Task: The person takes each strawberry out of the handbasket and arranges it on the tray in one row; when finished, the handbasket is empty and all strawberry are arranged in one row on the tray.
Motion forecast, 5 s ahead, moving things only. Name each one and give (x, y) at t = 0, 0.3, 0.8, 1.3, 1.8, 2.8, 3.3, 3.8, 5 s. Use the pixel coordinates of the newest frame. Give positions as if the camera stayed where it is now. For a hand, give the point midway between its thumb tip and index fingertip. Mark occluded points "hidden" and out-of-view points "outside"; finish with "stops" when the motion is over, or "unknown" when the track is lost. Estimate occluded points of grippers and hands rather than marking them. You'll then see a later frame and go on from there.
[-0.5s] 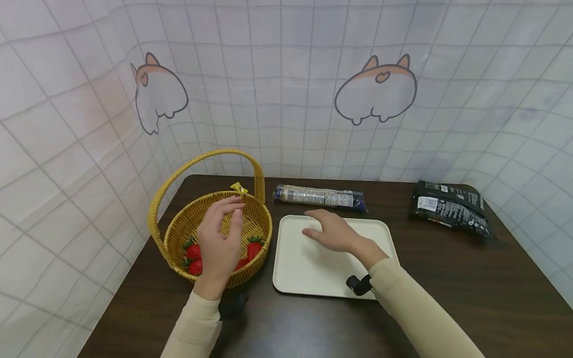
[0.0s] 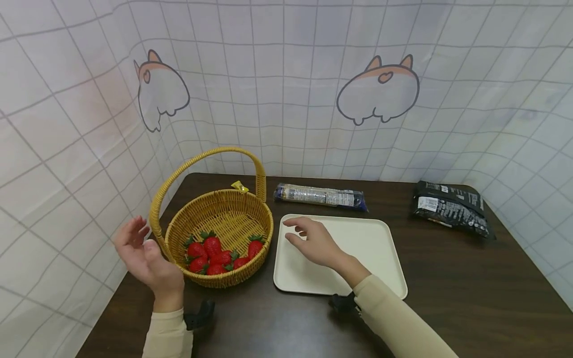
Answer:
red strawberry: (221, 259) (221, 259) (221, 259) (221, 259) (221, 259) (232, 234) (261, 219) (291, 213) (301, 233)
left hand: (150, 228) (168, 223) (176, 226) (182, 227) (182, 228) stops
right hand: (285, 227) (271, 218) (243, 225) (231, 240) (227, 252) (230, 234) (262, 212) (293, 206) (301, 221)

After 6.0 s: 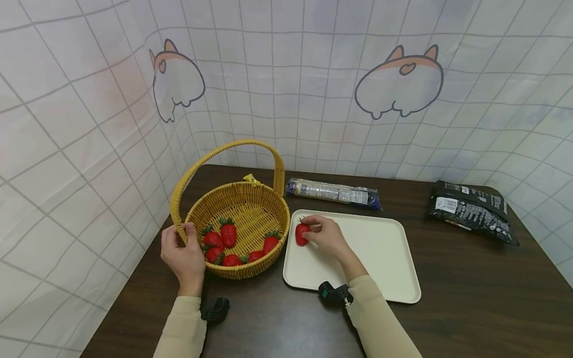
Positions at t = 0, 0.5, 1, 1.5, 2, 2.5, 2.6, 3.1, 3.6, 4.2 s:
right hand: (300, 226) (298, 228) (297, 227) (307, 209) (266, 215) (236, 217) (233, 218) (226, 226) (224, 237) (225, 240)

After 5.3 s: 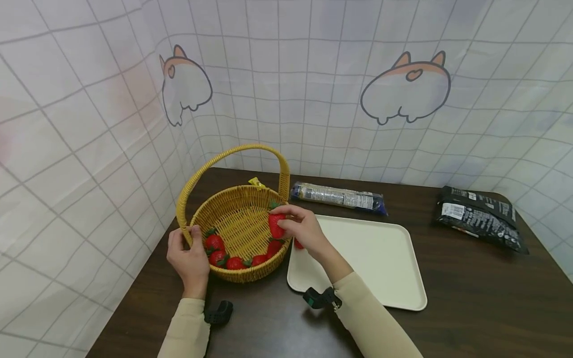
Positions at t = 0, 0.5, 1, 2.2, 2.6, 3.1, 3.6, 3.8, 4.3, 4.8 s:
red strawberry: (277, 224) (298, 224) (324, 223) (321, 238) stops
right hand: (275, 216) (296, 217) (320, 218) (318, 232) (316, 232) (314, 233) (322, 227) (320, 219) (281, 224) (245, 235)

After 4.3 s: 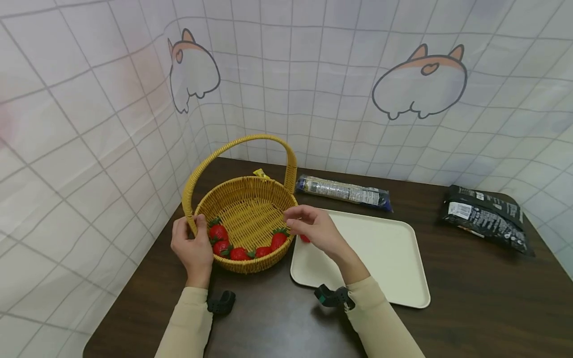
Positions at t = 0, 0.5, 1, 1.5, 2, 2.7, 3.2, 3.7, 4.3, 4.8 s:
red strawberry: (239, 255) (239, 255) (239, 255) (238, 254) (239, 253) (238, 244) (251, 231) (286, 227) (335, 215) (347, 225)
right hand: (287, 217) (249, 226) (234, 246) (237, 253) (237, 251) (233, 235) (246, 223) (284, 219) (330, 209) (342, 218)

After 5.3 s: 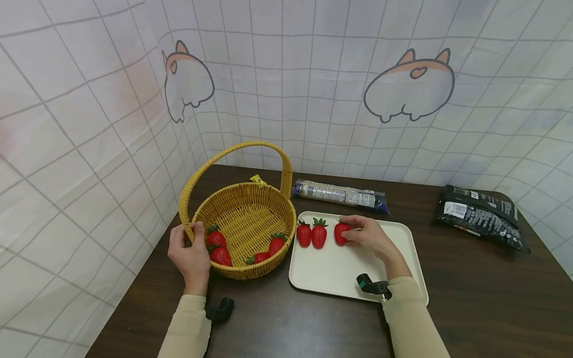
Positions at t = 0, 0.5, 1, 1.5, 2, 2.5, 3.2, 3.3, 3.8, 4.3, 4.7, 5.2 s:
red strawberry: (261, 258) (261, 258) (261, 258) (261, 258) (261, 258) (261, 258) (261, 258) (261, 258) (261, 258) (261, 258) (252, 259) (249, 258)
right hand: (339, 226) (335, 228) (334, 230) (334, 229) (341, 214) (318, 210) (254, 232) (250, 235) (246, 248) (247, 253) stops

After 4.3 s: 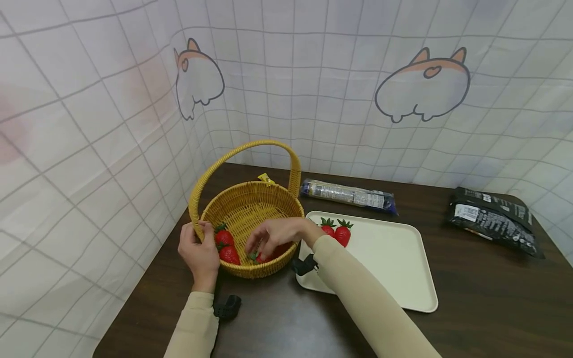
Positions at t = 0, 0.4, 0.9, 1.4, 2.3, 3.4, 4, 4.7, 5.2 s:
red strawberry: (263, 258) (260, 258) (257, 257) (257, 243) (283, 230) (357, 228) (362, 236) (358, 239) (358, 239)
right hand: (254, 252) (256, 254) (256, 254) (252, 239) (279, 225) (352, 219) (355, 227) stops

